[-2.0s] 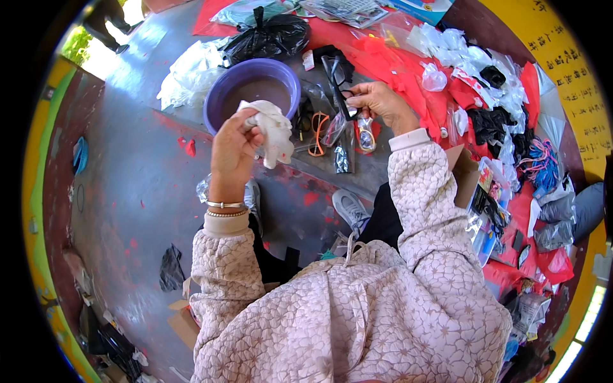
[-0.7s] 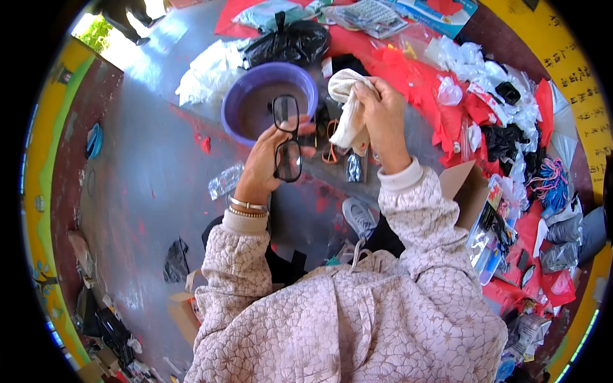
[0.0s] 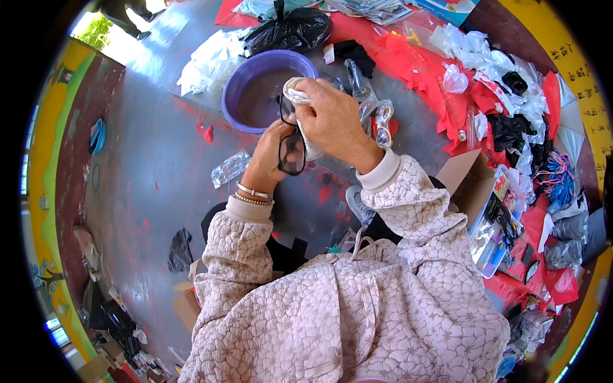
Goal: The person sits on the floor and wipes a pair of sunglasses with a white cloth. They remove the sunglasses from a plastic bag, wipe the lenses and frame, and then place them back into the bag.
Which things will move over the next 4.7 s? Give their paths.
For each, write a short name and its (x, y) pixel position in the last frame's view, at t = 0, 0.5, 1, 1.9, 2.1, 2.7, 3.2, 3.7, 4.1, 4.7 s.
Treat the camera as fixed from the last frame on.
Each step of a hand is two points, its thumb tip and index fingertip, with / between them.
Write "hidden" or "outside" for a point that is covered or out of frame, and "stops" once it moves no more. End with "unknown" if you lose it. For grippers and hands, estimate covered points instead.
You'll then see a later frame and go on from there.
black-framed glasses: (291, 132) (251, 113) (282, 130) (302, 144) (276, 125) (243, 114) (259, 114) (257, 105) (256, 117) (283, 126)
white cloth: (303, 113) (328, 167) (340, 95) (330, 102) (352, 99) (324, 147) (301, 153) (304, 131) (340, 120) (320, 151)
left hand: (290, 119)/(299, 120) (253, 107)/(260, 104) (288, 118)/(293, 127) (299, 129)/(306, 132) (279, 117)/(287, 121) (239, 107)/(247, 103) (256, 105)/(270, 95) (248, 101)/(262, 87) (246, 105)/(264, 91) (284, 114)/(295, 115)
right hand: (303, 100)/(301, 90) (305, 145)/(303, 140) (333, 75)/(336, 71) (327, 80)/(327, 76) (348, 71)/(349, 71) (307, 123)/(306, 124) (277, 143)/(279, 124) (284, 138)/(281, 130) (324, 87)/(329, 101) (293, 118)/(296, 126)

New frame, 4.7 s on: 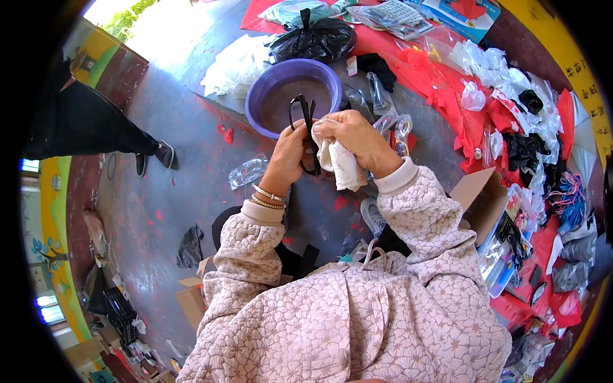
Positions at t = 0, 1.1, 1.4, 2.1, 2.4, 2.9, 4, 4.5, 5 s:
black-framed glasses: (306, 134) (303, 137) (294, 133) (296, 136) (305, 136) (316, 141) (308, 141) (305, 141) (291, 134)
white cloth: (341, 161) (349, 143) (365, 156) (352, 170) (375, 137) (339, 144) (330, 159) (331, 148) (307, 169)
left hand: (307, 122)/(318, 124) (307, 126)/(319, 129) (300, 117)/(311, 119) (301, 116)/(312, 124) (314, 125)/(323, 126) (306, 125)/(329, 127) (295, 117)/(314, 116) (298, 116)/(319, 116) (278, 109)/(299, 99)
right hand: (317, 127)/(320, 134) (337, 99)/(335, 104) (350, 124)/(338, 118) (324, 144)/(321, 148) (375, 86)/(348, 94) (326, 118)/(324, 111) (319, 128)/(313, 126) (320, 128)/(314, 123) (299, 152)/(293, 149)

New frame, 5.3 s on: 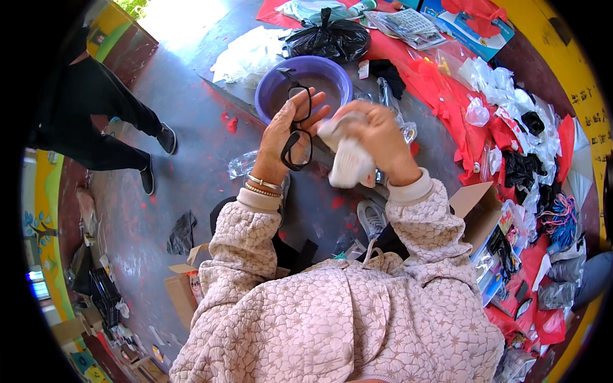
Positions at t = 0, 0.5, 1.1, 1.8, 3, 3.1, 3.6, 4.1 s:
black-framed glasses: (298, 128) (299, 126) (293, 127) (304, 125) (317, 139) (314, 133) (305, 131) (308, 125)
white cloth: (348, 153) (313, 169) (347, 158) (339, 176) (351, 174) (351, 190) (366, 168) (342, 183)
left hand: (291, 101)/(312, 91) (292, 99)/(309, 92) (288, 102)/(306, 92) (289, 101)/(306, 92) (309, 111)/(330, 113) (302, 107)/(328, 109) (294, 107)/(316, 100) (299, 105)/(317, 97)
right hand: (343, 121)/(337, 118) (310, 156)/(303, 148) (344, 127)/(337, 120) (314, 148)/(324, 155) (323, 144)/(319, 110) (312, 168)/(312, 121) (343, 128)/(335, 133) (317, 148)/(322, 161)

